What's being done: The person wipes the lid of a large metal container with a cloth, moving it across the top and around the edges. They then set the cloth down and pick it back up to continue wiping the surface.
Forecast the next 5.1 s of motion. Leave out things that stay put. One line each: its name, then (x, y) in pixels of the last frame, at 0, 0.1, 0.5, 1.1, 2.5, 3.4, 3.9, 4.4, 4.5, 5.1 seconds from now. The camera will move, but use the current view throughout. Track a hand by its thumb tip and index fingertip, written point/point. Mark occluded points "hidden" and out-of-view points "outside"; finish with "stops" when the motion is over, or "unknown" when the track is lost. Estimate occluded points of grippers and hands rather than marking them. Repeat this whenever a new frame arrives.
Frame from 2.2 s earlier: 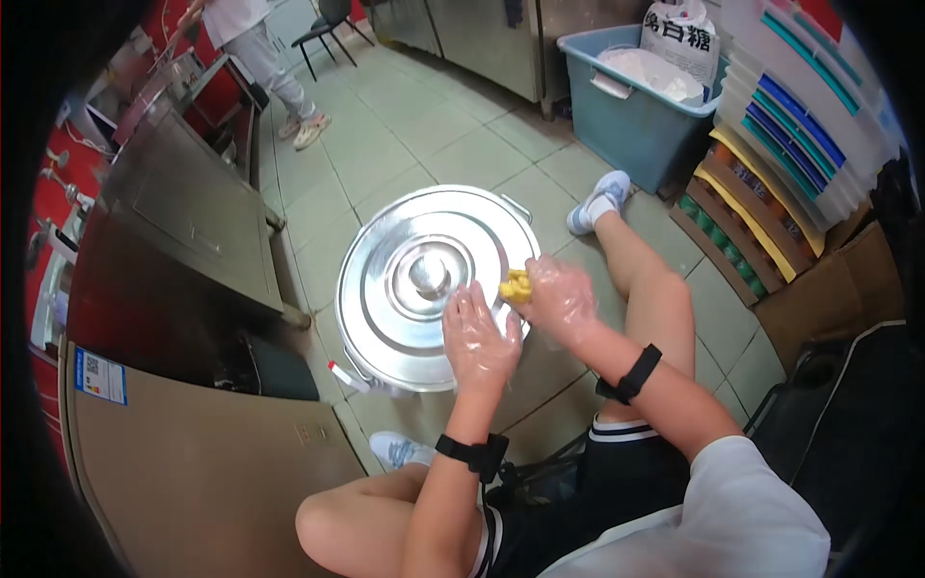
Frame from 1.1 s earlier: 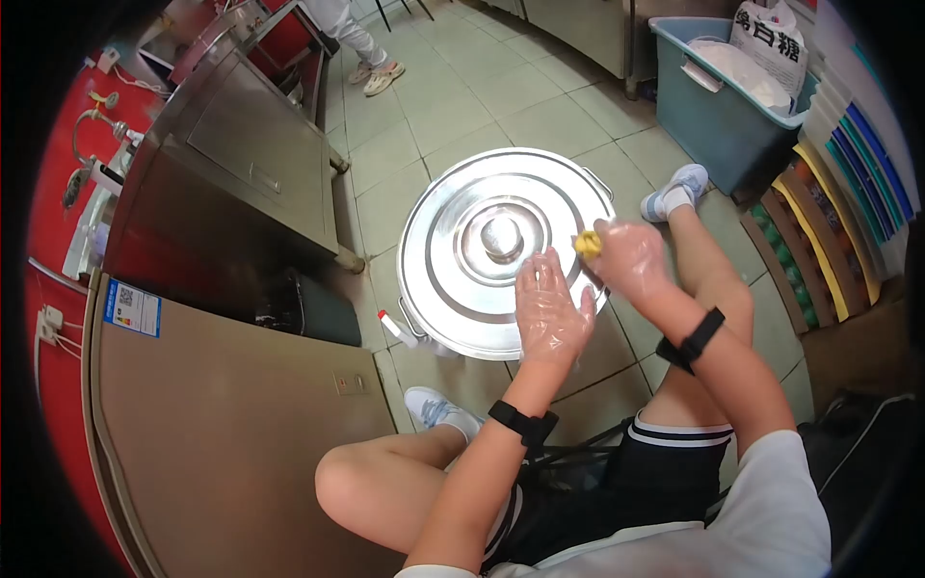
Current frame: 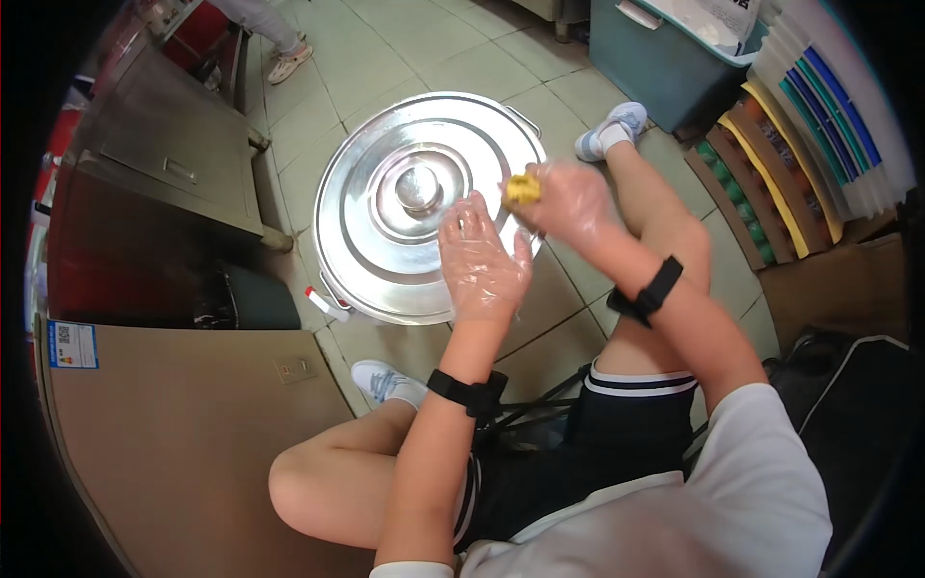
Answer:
yellow cloth: (522, 191) (521, 222) (512, 134) (519, 192) (516, 205) (519, 212) (519, 140) (521, 142) (521, 142) (527, 151)
left hand: (516, 231)/(470, 193) (513, 239)/(475, 194) (515, 236)/(471, 193) (485, 255)/(468, 213) (502, 236)/(467, 200) (505, 235)/(468, 199) (512, 235)/(471, 199) (518, 238)/(481, 189) (506, 234)/(481, 185) (506, 203)/(495, 156)
right hand: (512, 197)/(530, 187) (507, 227)/(527, 212) (498, 133)/(526, 128) (506, 193)/(535, 190) (498, 214)/(518, 190) (505, 220)/(523, 203) (505, 142)/(531, 136) (507, 141)/(533, 141) stops

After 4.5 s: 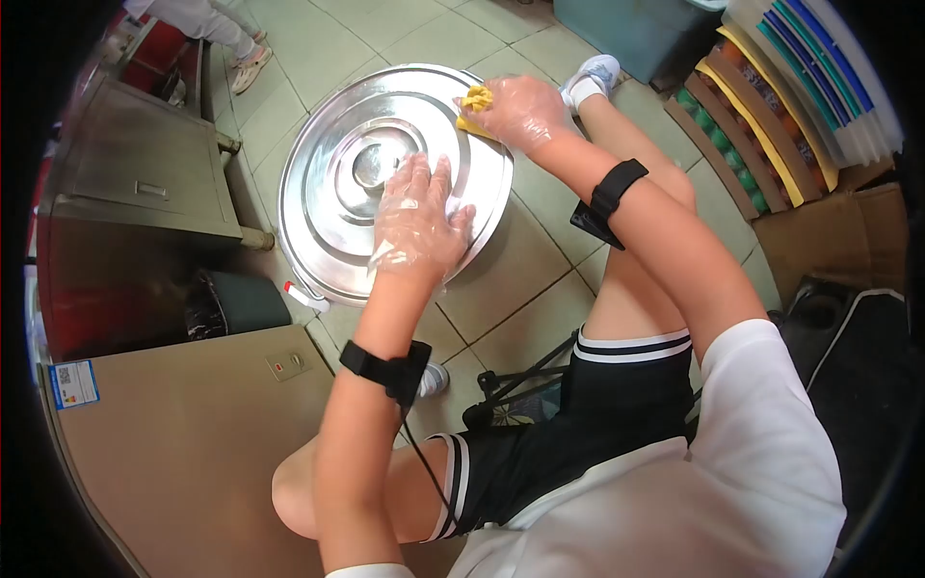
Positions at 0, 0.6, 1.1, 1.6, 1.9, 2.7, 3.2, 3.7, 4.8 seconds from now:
yellow cloth: (476, 105) (483, 114) (483, 127) (480, 111) (484, 132) (483, 159) (476, 92) (491, 136) (487, 101)
left hand: (468, 203)/(436, 156) (466, 170)/(450, 123) (464, 168)/(450, 122) (464, 174)/(446, 133) unknown
right hand: (458, 107)/(491, 103) (460, 114)/(494, 105) (465, 129)/(495, 116) (465, 117)/(494, 99) (460, 138)/(492, 118) (455, 165)/(494, 147) (453, 95)/(490, 77) (463, 136)/(503, 124) (463, 98)/(499, 90)

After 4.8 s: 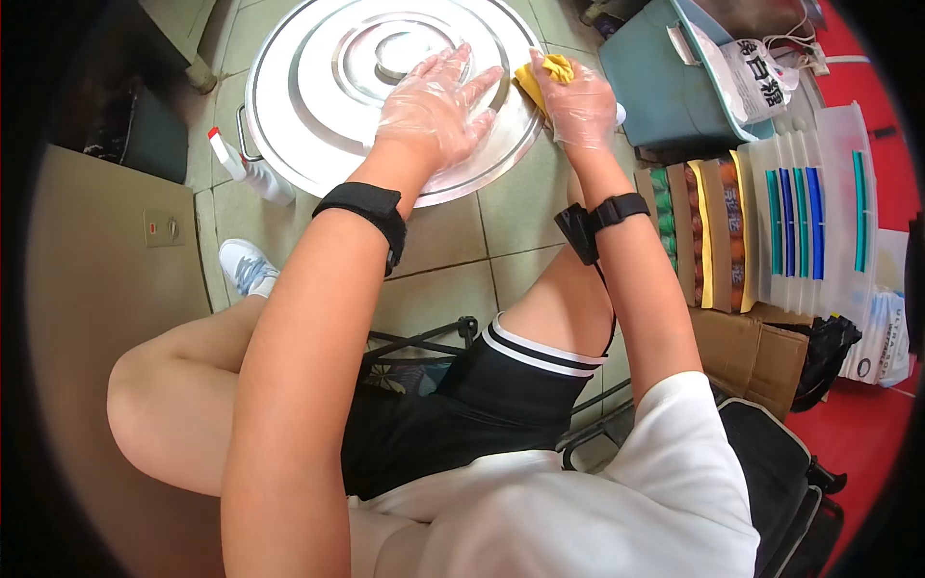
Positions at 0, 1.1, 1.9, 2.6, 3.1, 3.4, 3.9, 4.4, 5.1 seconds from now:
yellow cloth: (548, 74) (544, 53) (537, 110) (531, 111) (541, 87) (522, 124) (560, 150) (602, 130) (626, 149)
right hand: (535, 57)/(560, 73) (529, 41)/(554, 53) (523, 93)/(549, 104) (511, 99)/(539, 115) (528, 79)/(554, 90) (500, 116)/(530, 125) (591, 117)/(565, 121) (622, 131)/(592, 109) (667, 165)/(626, 113)

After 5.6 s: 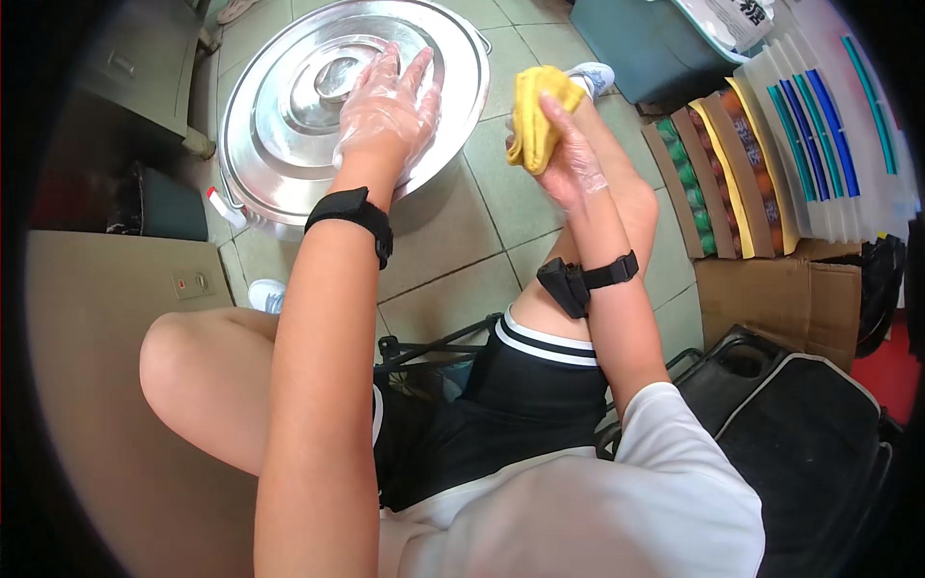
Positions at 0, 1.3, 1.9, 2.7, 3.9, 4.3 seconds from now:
yellow cloth: (538, 114) (522, 118) (504, 120) (499, 134) (498, 137) (508, 104)
right hand: (546, 95)/(522, 92) (530, 87)/(516, 90) (475, 95)/(486, 89) (476, 103)/(486, 99) (477, 105)/(487, 102) (487, 73)/(491, 77)

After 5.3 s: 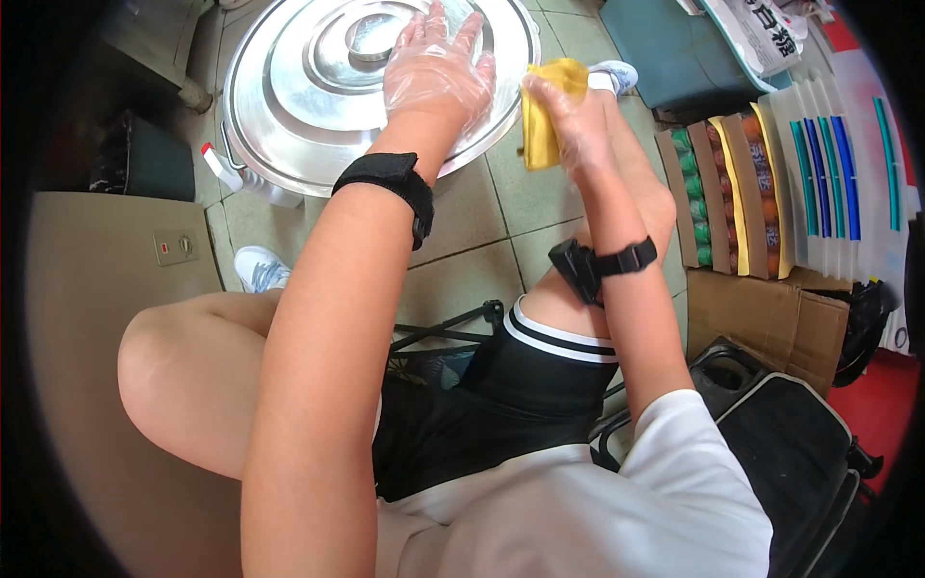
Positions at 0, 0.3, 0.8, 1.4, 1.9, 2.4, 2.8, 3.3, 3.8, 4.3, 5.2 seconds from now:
yellow cloth: (546, 111) (551, 88) (540, 123) (539, 130) (555, 74) (542, 109) (508, 158) (550, 80) (523, 139) (550, 92) (531, 137)
right hand: (529, 81)/(530, 85) (535, 55)/(535, 64) (522, 94)/(522, 97) (518, 100)/(521, 103) (533, 43)/(539, 60) (528, 78)/(528, 86) (490, 127)/(495, 127) (530, 51)/(534, 64) (509, 109)/(508, 115) (532, 64)/(539, 73) (521, 96)/(522, 99)

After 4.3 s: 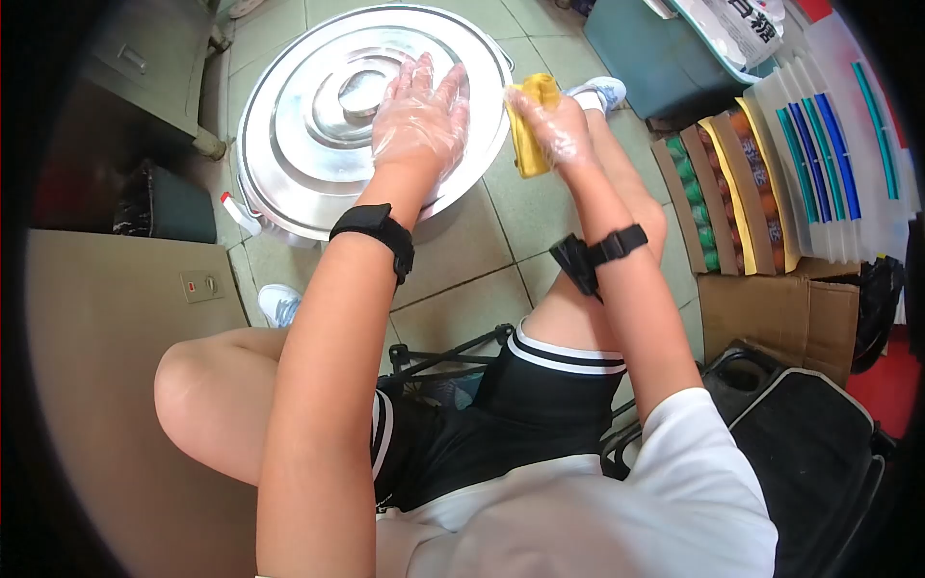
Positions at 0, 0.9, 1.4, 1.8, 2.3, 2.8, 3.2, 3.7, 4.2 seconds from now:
yellow cloth: (530, 123) (511, 170) (515, 172) (526, 139) (515, 172) (530, 126) (518, 164) (530, 101) (507, 180)
right hand: (509, 99)/(519, 106) (495, 134)/(500, 135) (487, 143)/(499, 144) (503, 110)/(507, 113) (492, 143)/(499, 145) (505, 100)/(512, 110) (497, 139)/(502, 140) (503, 71)/(514, 89) (483, 158)/(489, 162)

